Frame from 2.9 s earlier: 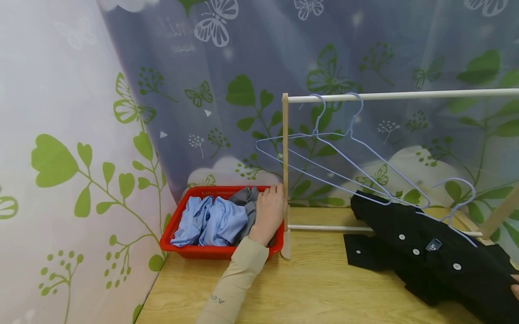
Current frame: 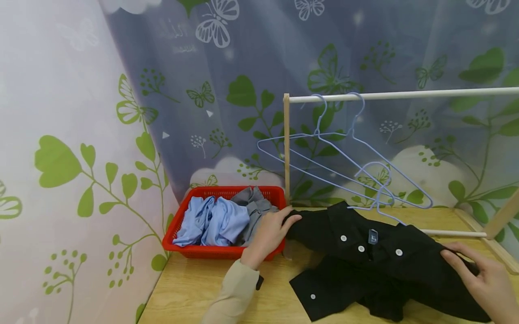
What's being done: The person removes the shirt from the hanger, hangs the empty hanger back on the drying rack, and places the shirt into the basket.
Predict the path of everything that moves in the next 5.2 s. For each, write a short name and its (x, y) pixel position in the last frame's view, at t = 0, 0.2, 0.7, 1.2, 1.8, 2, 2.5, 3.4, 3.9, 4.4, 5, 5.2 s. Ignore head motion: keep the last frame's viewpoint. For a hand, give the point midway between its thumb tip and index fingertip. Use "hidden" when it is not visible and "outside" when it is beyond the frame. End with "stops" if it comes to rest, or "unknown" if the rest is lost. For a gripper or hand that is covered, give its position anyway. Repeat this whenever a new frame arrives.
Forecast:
black button-up shirt: (375, 261) (375, 261) (359, 259) (340, 257) (337, 255) (339, 255) (342, 256) (340, 256) (337, 256) (329, 260) (322, 263) (321, 262)
light blue wire hanger: (375, 219) (375, 214) (359, 204) (327, 201) (325, 200) (327, 201) (332, 202) (327, 203) (318, 208) (302, 218) (291, 224) (279, 219)
left hand: (296, 211) (294, 212) (279, 209) (253, 207) (248, 206) (249, 210) (251, 217) (253, 214) (262, 215) (270, 216) (272, 215) (263, 212)
right hand: (430, 244) (431, 237) (416, 222) (384, 222) (385, 215) (390, 213) (397, 213) (387, 216) (378, 217) (361, 222) (355, 224) (371, 219)

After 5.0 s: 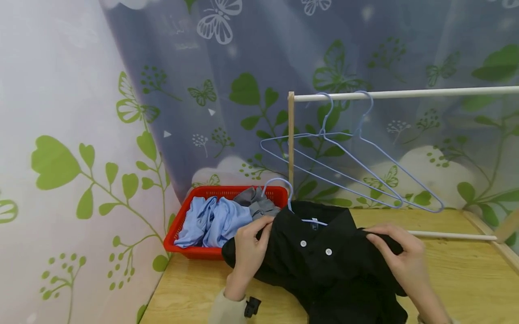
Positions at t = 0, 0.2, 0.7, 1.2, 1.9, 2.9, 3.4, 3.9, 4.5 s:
light blue wire hanger: (295, 227) (282, 222) (292, 224) (297, 227) (297, 230) (294, 225) stops
right hand: (361, 228) (378, 223) (375, 216) (369, 226) (385, 220) (388, 226) unknown

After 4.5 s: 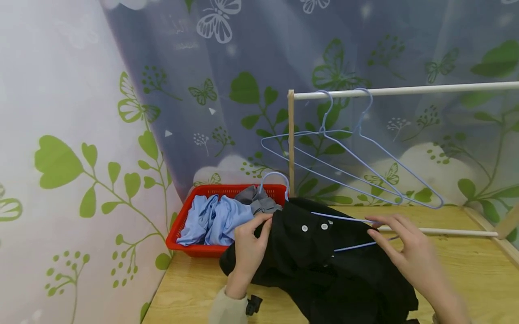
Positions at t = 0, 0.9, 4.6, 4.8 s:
light blue wire hanger: (297, 219) (311, 228) hidden (434, 143)
left hand: (274, 216) (285, 221) (273, 216) (273, 216)
right hand: (362, 223) (344, 224) unknown

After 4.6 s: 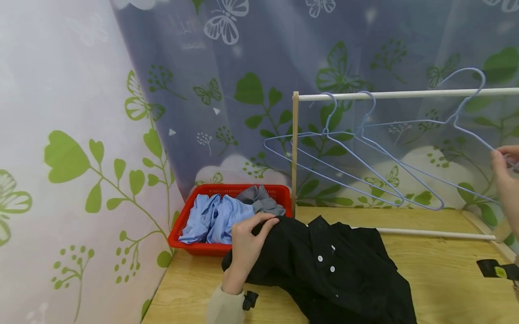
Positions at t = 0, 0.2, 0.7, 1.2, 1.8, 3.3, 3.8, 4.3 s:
black button-up shirt: (328, 270) (328, 270) (328, 270) (328, 270) (341, 275) (334, 277) (332, 280) (333, 284)
light blue wire hanger: hidden (434, 146) (425, 155) stops
left hand: (276, 216) (276, 216) (276, 216) (276, 216) (311, 234) (326, 287) (322, 278) (315, 263)

